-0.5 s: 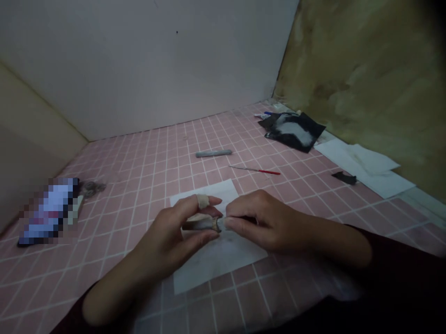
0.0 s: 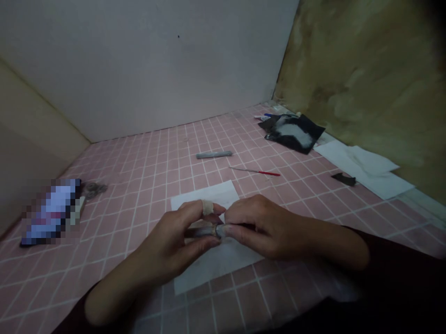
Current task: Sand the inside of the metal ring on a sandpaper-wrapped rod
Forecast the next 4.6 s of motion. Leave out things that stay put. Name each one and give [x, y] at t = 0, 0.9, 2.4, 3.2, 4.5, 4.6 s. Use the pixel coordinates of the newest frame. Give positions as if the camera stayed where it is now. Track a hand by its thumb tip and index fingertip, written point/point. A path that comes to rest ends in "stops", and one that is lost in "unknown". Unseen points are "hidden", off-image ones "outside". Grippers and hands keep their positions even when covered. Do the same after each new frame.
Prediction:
small metal ring: [215, 231] [207, 218] [222, 217] [218, 225] [215, 221] [203, 212]
sandpaper-wrapped rod: [215, 231] [219, 216] [221, 217] [222, 224] [220, 220] [218, 209]
left hand: [214, 239]/[221, 213] [214, 228]/[217, 208] [211, 226]/[217, 210] [212, 231]/[224, 212] [212, 227]/[217, 215] [209, 223]/[212, 210]
right hand: [228, 230]/[244, 239] [224, 213]/[245, 227] [225, 214]/[250, 229] [226, 216]/[248, 230] [224, 213]/[246, 230] [226, 209]/[246, 226]

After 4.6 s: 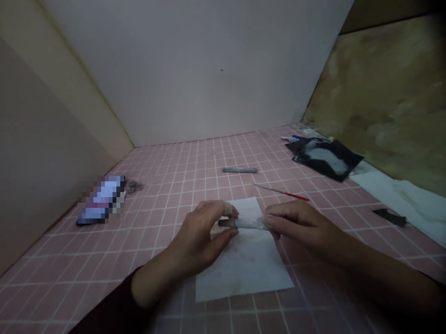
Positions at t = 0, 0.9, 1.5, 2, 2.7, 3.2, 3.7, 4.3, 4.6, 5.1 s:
small metal ring: [232, 224] [235, 228] [245, 236] [245, 239] [244, 239] [237, 228] [239, 232] [241, 236] stops
sandpaper-wrapped rod: [247, 224] [247, 227] [250, 236] [250, 240] [249, 239] [246, 229] [245, 233] stops
left hand: [237, 235]/[241, 223] [236, 237]/[241, 224] [241, 245]/[250, 233] [244, 250]/[250, 235] [242, 244]/[246, 230] [239, 239]/[241, 225] [239, 241]/[242, 226] [240, 243]/[244, 229] [240, 243]/[244, 229] [242, 245]/[246, 224]
right hand: [256, 224]/[275, 246] [257, 225]/[276, 246] [253, 234]/[273, 255] [253, 236]/[274, 256] [255, 231]/[273, 252] [257, 226]/[275, 247] [256, 228]/[274, 250] [256, 231]/[274, 251] [258, 232]/[274, 253] [256, 238]/[279, 255]

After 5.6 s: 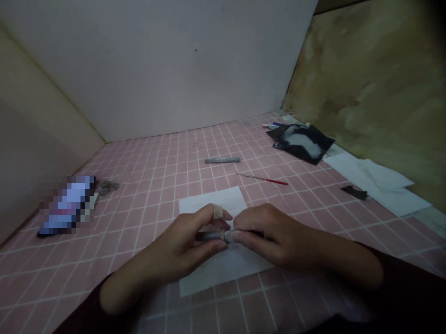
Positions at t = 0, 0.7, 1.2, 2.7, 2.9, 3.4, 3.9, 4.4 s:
small metal ring: [224, 237] [213, 220] [220, 228] [223, 230] [218, 223] [213, 217] [220, 227] [215, 220]
sandpaper-wrapped rod: [226, 237] [228, 218] [225, 227] [227, 230] [226, 222] [228, 215] [225, 228] [225, 219]
left hand: [226, 244]/[232, 227] [218, 230]/[218, 217] [220, 234]/[221, 223] [219, 232]/[222, 221] [216, 228]/[219, 217] [216, 227]/[219, 216] [218, 231]/[221, 222] [216, 227]/[216, 216]
right hand: [235, 238]/[251, 251] [239, 216]/[255, 234] [237, 220]/[256, 237] [236, 222]/[255, 240] [239, 217]/[256, 235] [238, 214]/[257, 234] [237, 220]/[254, 238] [240, 214]/[256, 233]

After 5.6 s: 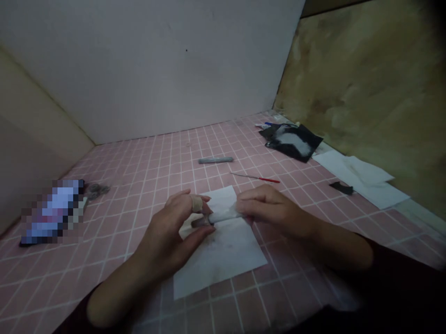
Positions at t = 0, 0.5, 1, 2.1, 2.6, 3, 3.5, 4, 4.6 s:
small metal ring: [208, 220] [213, 225] [217, 227] [208, 218] [216, 227] [218, 225] [217, 239] [218, 239] [219, 234]
sandpaper-wrapped rod: [222, 216] [218, 224] [220, 226] [224, 215] [220, 226] [223, 224] [219, 239] [221, 239] [223, 235]
left hand: [211, 229]/[211, 219] [212, 229]/[211, 220] [212, 228]/[213, 218] [210, 224]/[211, 216] [212, 228]/[214, 218] [217, 229]/[218, 219] [216, 246]/[222, 227] [216, 247]/[223, 228] [213, 237]/[219, 226]
right hand: [232, 212]/[249, 230] [231, 216]/[248, 233] [231, 217]/[248, 234] [233, 210]/[252, 227] [230, 219]/[250, 235] [228, 222]/[249, 236] [232, 241]/[249, 248] [231, 241]/[245, 251] [232, 227]/[250, 240]

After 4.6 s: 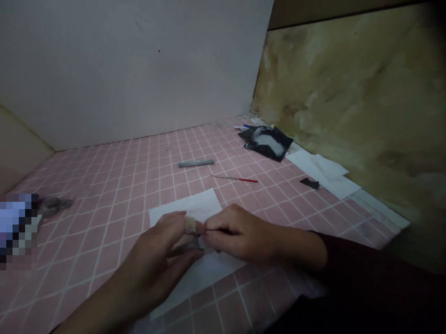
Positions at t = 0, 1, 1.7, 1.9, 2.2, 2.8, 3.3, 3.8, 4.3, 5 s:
small metal ring: [197, 242] [193, 237] [192, 234] [193, 236] [190, 231] [189, 231] [187, 228] [196, 240] [183, 227] [188, 228]
sandpaper-wrapped rod: [201, 242] [197, 236] [198, 232] [198, 234] [198, 228] [196, 229] [199, 224] [201, 239] [200, 221] [198, 227]
left hand: [191, 246]/[197, 234] [187, 240]/[190, 230] [190, 241]/[193, 229] [188, 239]/[190, 225] [186, 236]/[189, 224] [186, 237]/[189, 224] [188, 236]/[190, 223] [189, 240]/[194, 229] [187, 235]/[189, 221] [186, 234]/[189, 221]
right hand: [210, 232]/[228, 244] [206, 226]/[226, 239] [208, 227]/[228, 241] [208, 224]/[226, 240] [210, 221]/[227, 236] [209, 219]/[229, 236] [209, 218]/[230, 235] [207, 226]/[226, 242] [210, 217]/[230, 235] [210, 219]/[229, 234]

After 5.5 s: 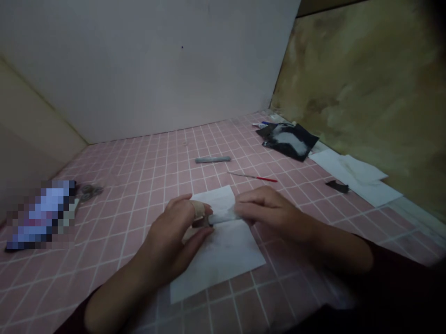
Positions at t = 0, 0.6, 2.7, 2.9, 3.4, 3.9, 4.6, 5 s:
small metal ring: [208, 221] [205, 219] [211, 230] [195, 217] [215, 232] [202, 218] [213, 230] [214, 231]
sandpaper-wrapped rod: [222, 218] [218, 216] [222, 226] [222, 212] [219, 231] [218, 214] [218, 229] [219, 230]
left hand: [209, 227]/[214, 217] [207, 226]/[210, 216] [210, 236]/[210, 226] [207, 231]/[206, 219] [209, 235]/[212, 222] [207, 229]/[210, 218] stops
right hand: [231, 212]/[250, 230] [230, 211]/[249, 229] [226, 222]/[239, 237] [226, 216]/[242, 232] [225, 217]/[244, 234] [227, 212]/[245, 231] [228, 217]/[246, 234] [227, 218]/[246, 235]

